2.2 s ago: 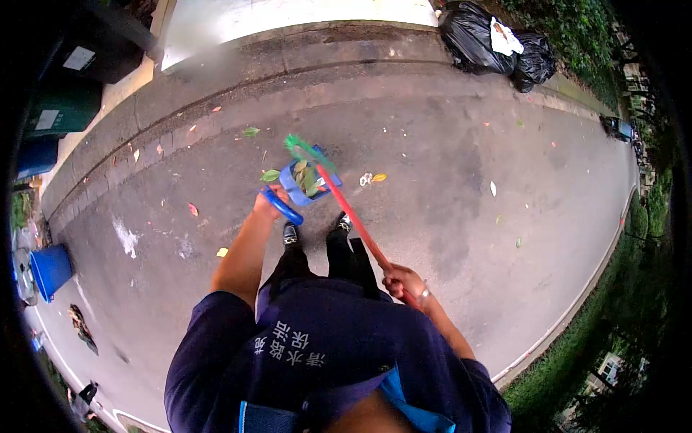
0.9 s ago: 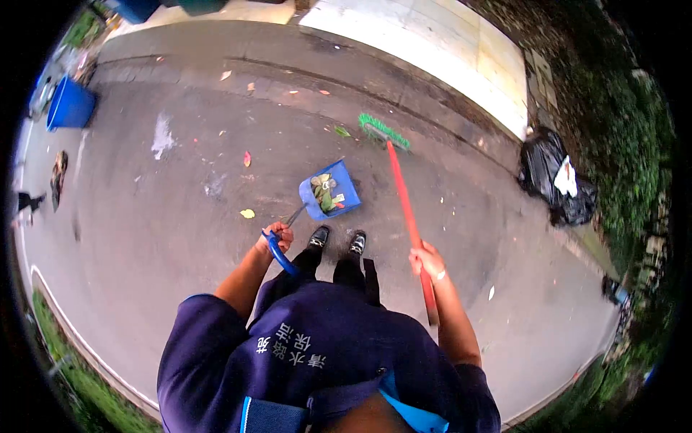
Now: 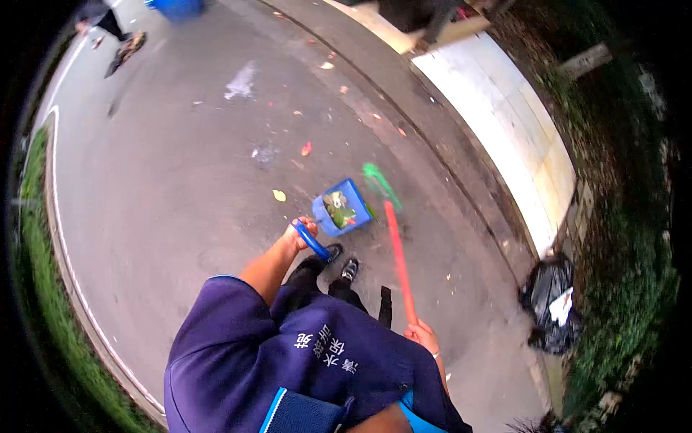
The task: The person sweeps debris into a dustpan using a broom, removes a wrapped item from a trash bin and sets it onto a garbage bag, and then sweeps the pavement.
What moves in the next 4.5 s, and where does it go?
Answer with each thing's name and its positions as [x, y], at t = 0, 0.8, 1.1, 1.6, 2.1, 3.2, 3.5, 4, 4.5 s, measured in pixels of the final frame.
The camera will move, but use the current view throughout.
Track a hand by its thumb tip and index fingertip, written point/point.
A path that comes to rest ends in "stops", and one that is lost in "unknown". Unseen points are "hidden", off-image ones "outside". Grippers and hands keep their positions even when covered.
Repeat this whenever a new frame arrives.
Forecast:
green broom with red handle: [395, 236] [386, 243] [421, 249] [324, 256] [343, 208] [260, 148] [327, 84] [306, 40] outside
blue long-handled dustpan: [339, 210] [318, 233] [292, 238] [287, 230] [249, 241] [214, 192] [203, 133] [210, 69] [244, 28]
left hand: [308, 219]/[306, 223] [279, 244]/[278, 250] [267, 249]/[267, 255] [263, 236]/[261, 241] [221, 273]/[220, 279] [193, 222]/[193, 228] [180, 170]/[180, 176] [181, 103]/[179, 109] [210, 52]/[208, 55]
right hand: [411, 325]/[411, 326] [434, 314]/[427, 309] [431, 295]/[433, 300] [385, 329]/[373, 322] [363, 264]/[366, 264] [315, 213]/[313, 207] [353, 119]/[355, 122] [318, 57]/[321, 58] [299, 5]/[298, 5]

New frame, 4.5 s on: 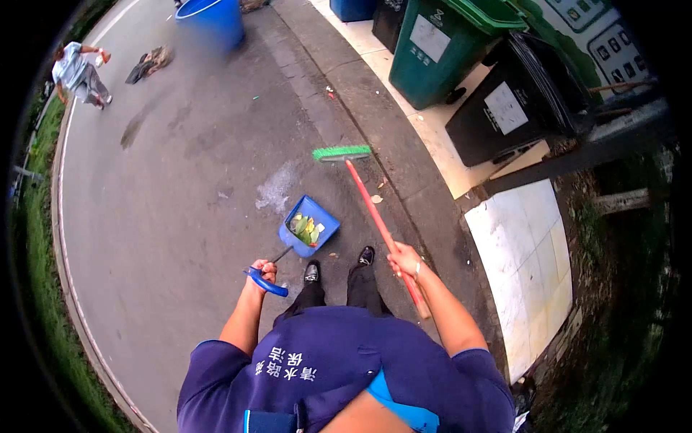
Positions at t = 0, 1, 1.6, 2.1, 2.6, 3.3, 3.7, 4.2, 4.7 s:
green broom with red handle: [371, 206] [405, 165] [411, 168] [393, 162] [392, 188] [388, 134] [464, 109] [448, 84] [423, 41]
blue long-handled dustpan: [307, 227] [349, 180] [340, 145] [351, 150] [353, 151] [342, 139] [390, 88] [400, 65] [375, 43]
left hand: [263, 261]/[261, 267] [305, 198]/[305, 203] [303, 147]/[299, 149] [314, 143]/[312, 144] [309, 139]/[306, 140] [299, 131]/[298, 133] [342, 84]/[343, 85] [372, 53]/[370, 54] [341, 41]/[340, 41]
right hand: [389, 256]/[387, 252] [426, 205]/[424, 204] [419, 217]/[420, 219] [421, 236]/[411, 231] [401, 253]/[398, 252] [428, 195]/[420, 191] [462, 133]/[463, 134] [463, 108]/[463, 110] [444, 57]/[443, 57]

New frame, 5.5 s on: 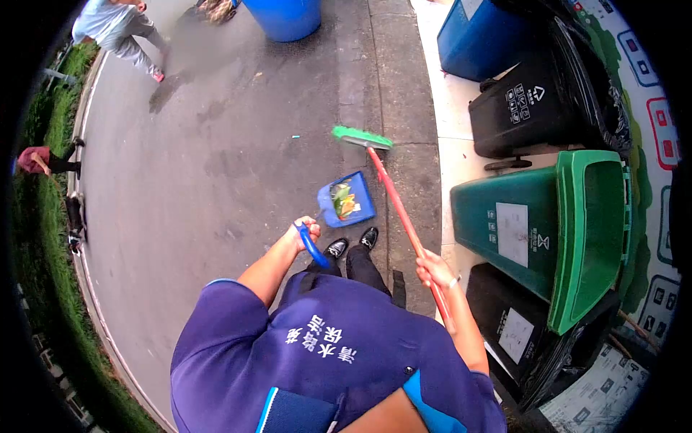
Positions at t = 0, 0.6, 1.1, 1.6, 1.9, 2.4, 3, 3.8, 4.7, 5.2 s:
green broom with red handle: [396, 200] [388, 194] [357, 197] [342, 207] [342, 204] [292, 192] [267, 131] [327, 33] [436, 49] [467, 40]
blue long-handled dustpan: [345, 201] [335, 192] [312, 194] [299, 194] [294, 192] [253, 186] [236, 163] [240, 79] outside outside
left hand: [312, 219]/[309, 224] [303, 206]/[300, 211] [290, 209]/[288, 213] [286, 201]/[283, 206] [275, 203]/[273, 207] [242, 200]/[239, 206] [219, 185]/[218, 191] [208, 105]/[206, 111] outside outside
right hand: [420, 262]/[420, 260] [438, 254]/[431, 250] [408, 262]/[397, 258] [393, 276]/[379, 270] [368, 253]/[365, 249] [326, 238]/[324, 235] [292, 165]/[293, 162] [338, 60]/[340, 62] [412, 70]/[411, 71] [465, 56]/[465, 59]

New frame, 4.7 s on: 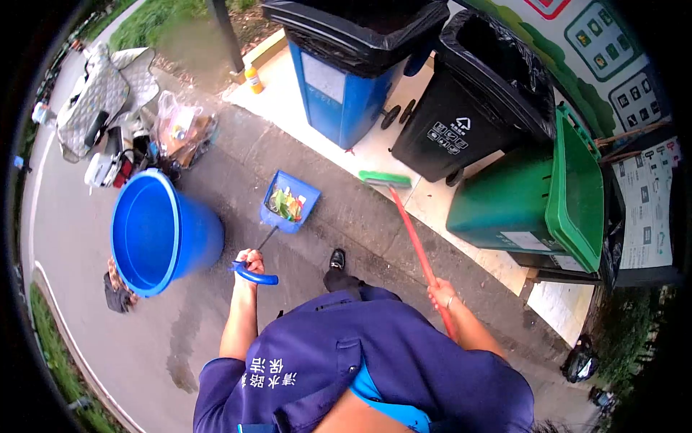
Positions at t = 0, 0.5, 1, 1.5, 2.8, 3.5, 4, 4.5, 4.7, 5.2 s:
green broom with red handle: [412, 232] [405, 172] [393, 183] [349, 170] [348, 155] [285, 131] [281, 103] [250, 79] [234, 79] [258, 32]
blue long-handled dustpan: [288, 204] [311, 155] [305, 132] [305, 134] [272, 129] [253, 129] [238, 124] [203, 96] [206, 92] [246, 52]
left hand: [246, 251]/[245, 258] [265, 182]/[267, 186] [269, 147]/[268, 150] [278, 130]/[275, 132] [244, 128]/[240, 131] [233, 130]/[230, 133] [206, 140]/[205, 145] [182, 115]/[180, 120] [182, 111]/[179, 113] [207, 64]/[204, 64]
right hand: [430, 286]/[430, 287] [433, 209]/[434, 211] [397, 234]/[399, 236] [366, 242]/[365, 241] [350, 199]/[352, 200] [313, 165]/[315, 167] [315, 132]/[319, 131] [257, 100]/[259, 102] [244, 93]/[246, 93] [254, 46]/[254, 49]

